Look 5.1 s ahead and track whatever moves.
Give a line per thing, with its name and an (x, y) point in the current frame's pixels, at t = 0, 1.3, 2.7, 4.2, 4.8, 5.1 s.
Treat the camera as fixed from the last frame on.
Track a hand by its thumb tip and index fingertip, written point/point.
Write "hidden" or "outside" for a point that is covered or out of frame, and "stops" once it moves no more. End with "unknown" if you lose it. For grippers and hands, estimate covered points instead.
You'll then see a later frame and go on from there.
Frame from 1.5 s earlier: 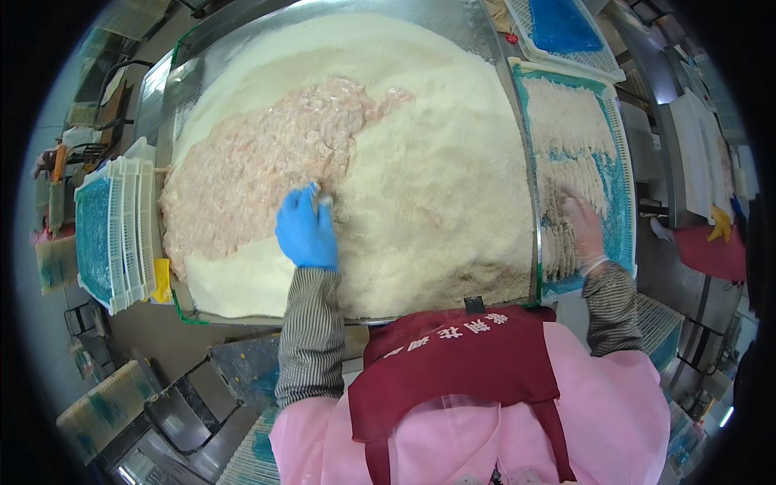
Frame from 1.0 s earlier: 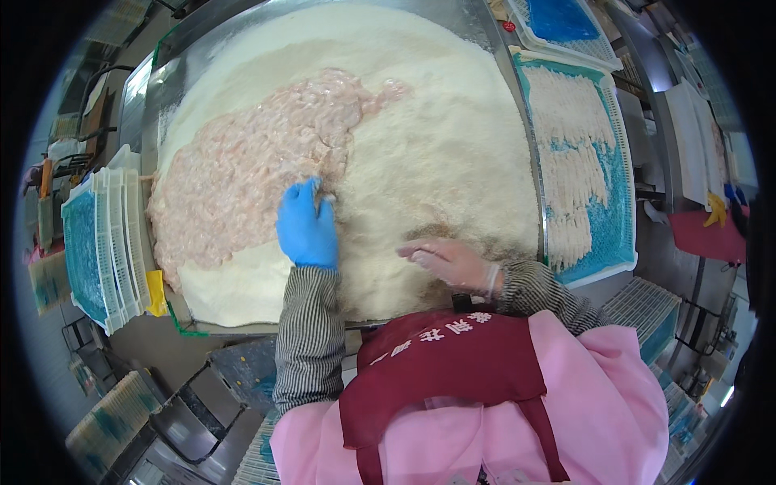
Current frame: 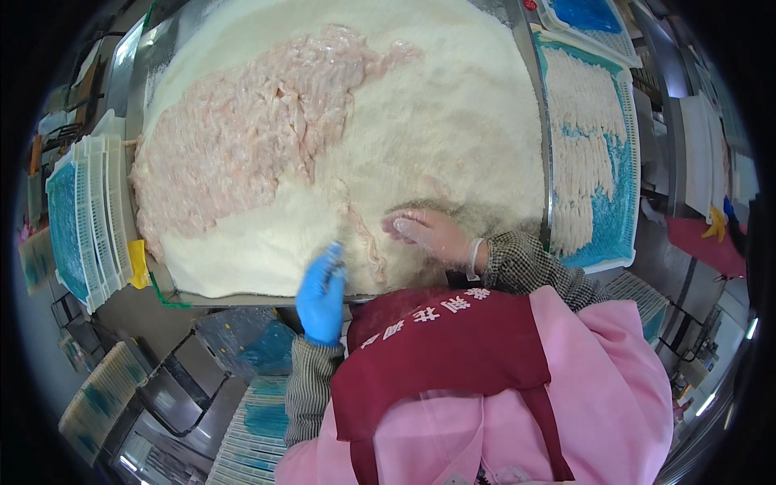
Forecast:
raw chicken strip: (365, 239) (339, 213) hidden (609, 165) (615, 177) (616, 171)
left hand: (338, 272)/(340, 250) (333, 220)/(302, 198) (365, 232)/(332, 204) (377, 254)/(363, 230) stops
right hand: (397, 223)/(385, 224) (340, 213)/(326, 234) (367, 210)/(336, 208) (601, 161)/(601, 143) (607, 189)/(611, 180) (603, 136)/(607, 146)

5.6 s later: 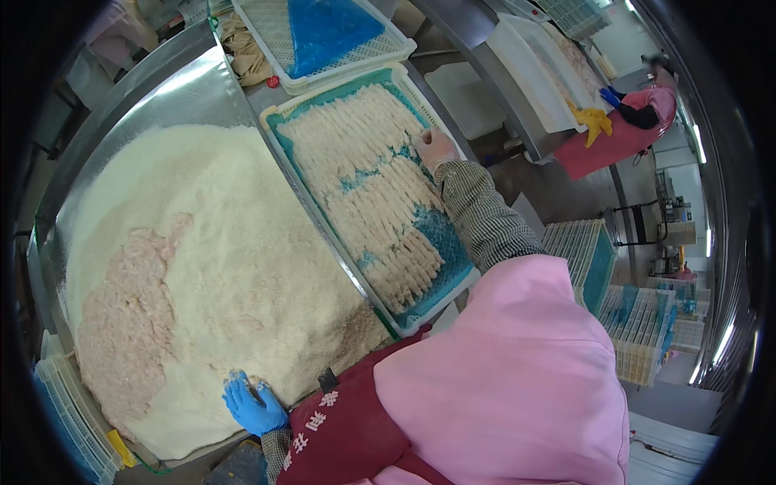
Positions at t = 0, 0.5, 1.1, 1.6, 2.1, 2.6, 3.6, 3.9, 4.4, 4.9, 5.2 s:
raw chicken strip: hidden hidden hidden (155, 322) (199, 351) hidden hidden (234, 381) (259, 341) (304, 275) (425, 140)
left hand: (258, 385)/(238, 372) (261, 384)/(241, 371) (174, 352)/(160, 352) (168, 334)/(164, 337) (207, 372)/(196, 359) (149, 405)/(140, 393) (229, 368)/(209, 353) (207, 380)/(190, 372) (218, 384)/(199, 366) (232, 378)/(207, 364) (250, 383)/(228, 374)
right hand: (418, 149)/(425, 145) (440, 195)/(443, 187) (380, 231)/(376, 219) (240, 377)/(238, 375) (239, 351)/(238, 354) (236, 352)/(237, 356) (207, 351)/(202, 364) (222, 344)/(224, 356) (205, 381)/(208, 398) (289, 260)/(277, 273) (415, 153)/(414, 147)

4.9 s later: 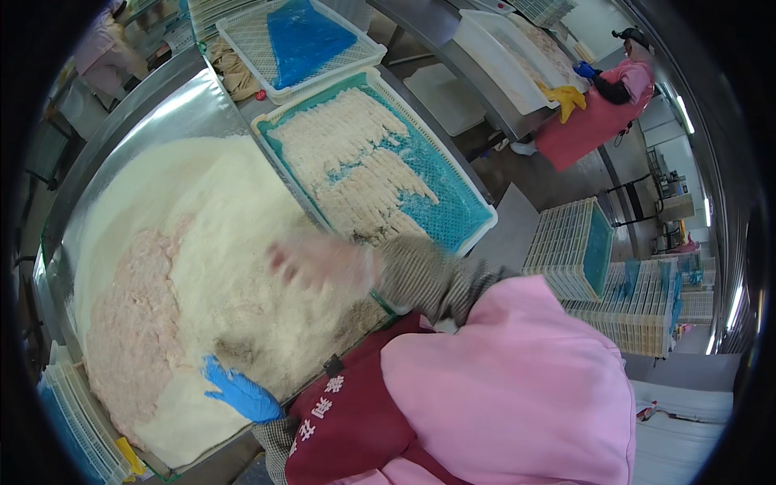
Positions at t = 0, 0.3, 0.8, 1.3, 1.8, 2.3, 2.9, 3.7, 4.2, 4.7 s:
raw chicken strip: (295, 252) (399, 132) (409, 166) (405, 170) (401, 176) (401, 176) hidden hidden hidden hidden
raw chicken strip: hidden hidden hidden hidden (191, 366) (238, 383) (223, 356) (416, 169) stops
raw chicken strip: hidden hidden hidden hidden hidden hidden hidden hidden (185, 349) (209, 358)
left hand: (235, 369)/(212, 357) (255, 378)/(233, 371) (258, 376)/(238, 371) (263, 376)/(246, 373) (207, 375)/(200, 365) (228, 390)/(216, 380) (216, 355)/(195, 345) (263, 374)/(238, 364) (192, 362)/(174, 362) (221, 384)/(222, 385)
right hand: (281, 240)/(272, 256) (392, 144)/(391, 140) (404, 161)/(403, 149) (426, 191)/(424, 177) (322, 261)/(309, 248) (237, 362)/(239, 362) (209, 356)/(201, 358) (404, 138)/(403, 145) (376, 201)/(369, 194) (260, 357)/(255, 357)

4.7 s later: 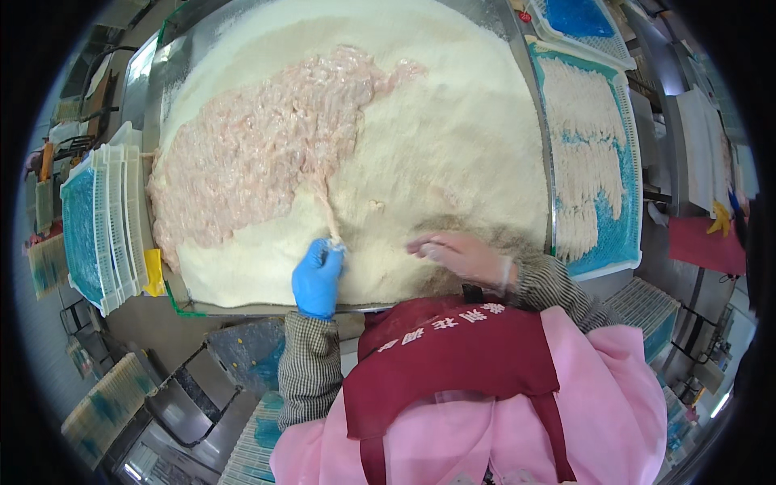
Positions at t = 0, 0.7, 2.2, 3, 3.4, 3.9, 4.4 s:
raw chicken strip: (327, 212) (361, 267) (492, 243) (602, 228) stops
raw chicken strip: hidden hidden hidden hidden hidden (316, 191) (355, 268)
left hand: (342, 249)/(337, 250) (370, 309)/(358, 292) (461, 241)/(442, 191) (401, 262)/(385, 238) (402, 271)/(393, 248) (324, 198)/(309, 194) (345, 270)/(342, 268)
right hand: (426, 250)/(410, 244) (384, 233)/(375, 234) (498, 216)/(463, 225) (602, 228)/(597, 216) (611, 196)/(618, 185) (548, 184)/(542, 164) (383, 268)/(374, 263)

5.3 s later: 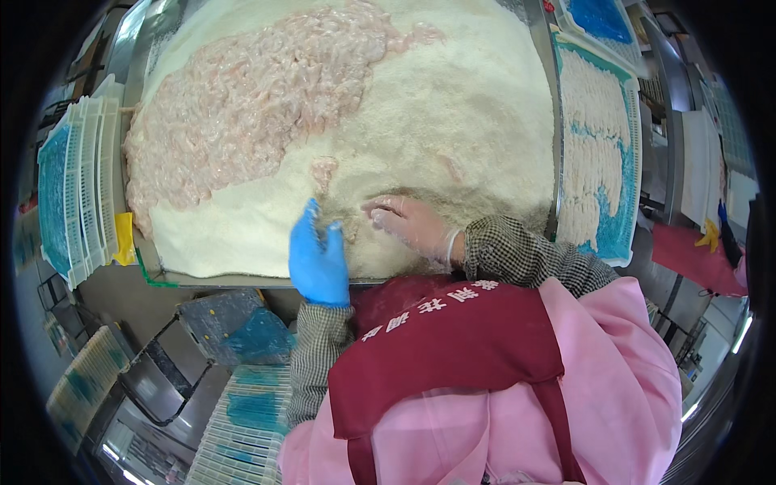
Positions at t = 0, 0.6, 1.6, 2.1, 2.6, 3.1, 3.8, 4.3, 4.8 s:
raw chicken strip: (352, 230) (352, 230) (352, 230) (352, 230) (338, 215) (324, 200) (325, 190) (353, 180) (654, 141)
small raw chicken scrap: (324, 173) (245, 173) hidden hidden hidden hidden hidden hidden hidden
left hand: (338, 223)/(312, 203) (252, 186)/(240, 173) (357, 231)/(345, 210) (353, 220)/(364, 195) (300, 228)/(290, 214) (303, 206)/(292, 190) (311, 213)/(297, 195) (347, 180)/(315, 153) (372, 230)/(347, 204)
right hand: (372, 216)/(363, 215) (384, 194)/(372, 182) (401, 218)/(392, 218) (403, 216)/(392, 220) (371, 229)/(366, 231) (335, 192)/(325, 208) (334, 177)/(318, 184) (359, 178)/(331, 185) (656, 147)/(629, 127)

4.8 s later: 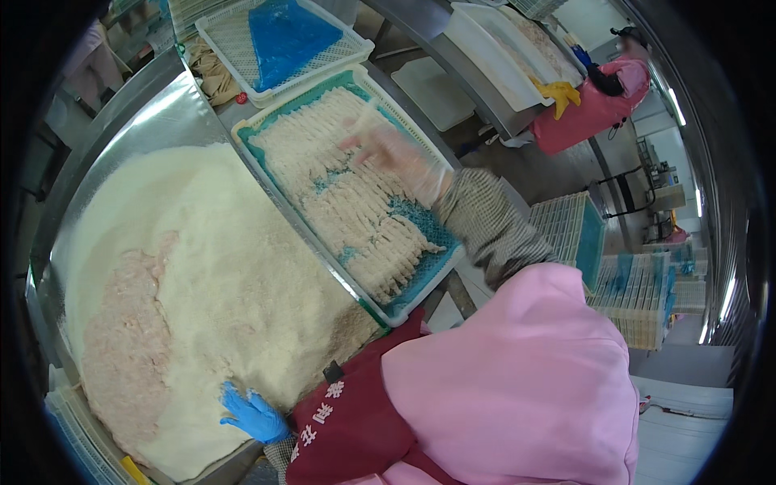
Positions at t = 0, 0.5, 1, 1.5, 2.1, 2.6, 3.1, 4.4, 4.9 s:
raw chicken strip: (361, 127) (384, 124) (372, 114) stops
left hand: (250, 390)/(225, 384) (258, 388)/(235, 382) (260, 383)/(236, 380) (255, 383)/(240, 374) (242, 399)/(228, 383) (246, 389)/(225, 374) (237, 385)/(215, 375) (242, 359)/(231, 349) (238, 339)/(222, 316)
right hand: (362, 133)/(340, 140) (406, 139)/(402, 142) (398, 171)/(404, 156) (419, 207)/(429, 185) (337, 285)/(336, 254) (337, 276)/(336, 251) (348, 278)/(352, 247) (249, 315)/(243, 324) (257, 306)/(246, 309)

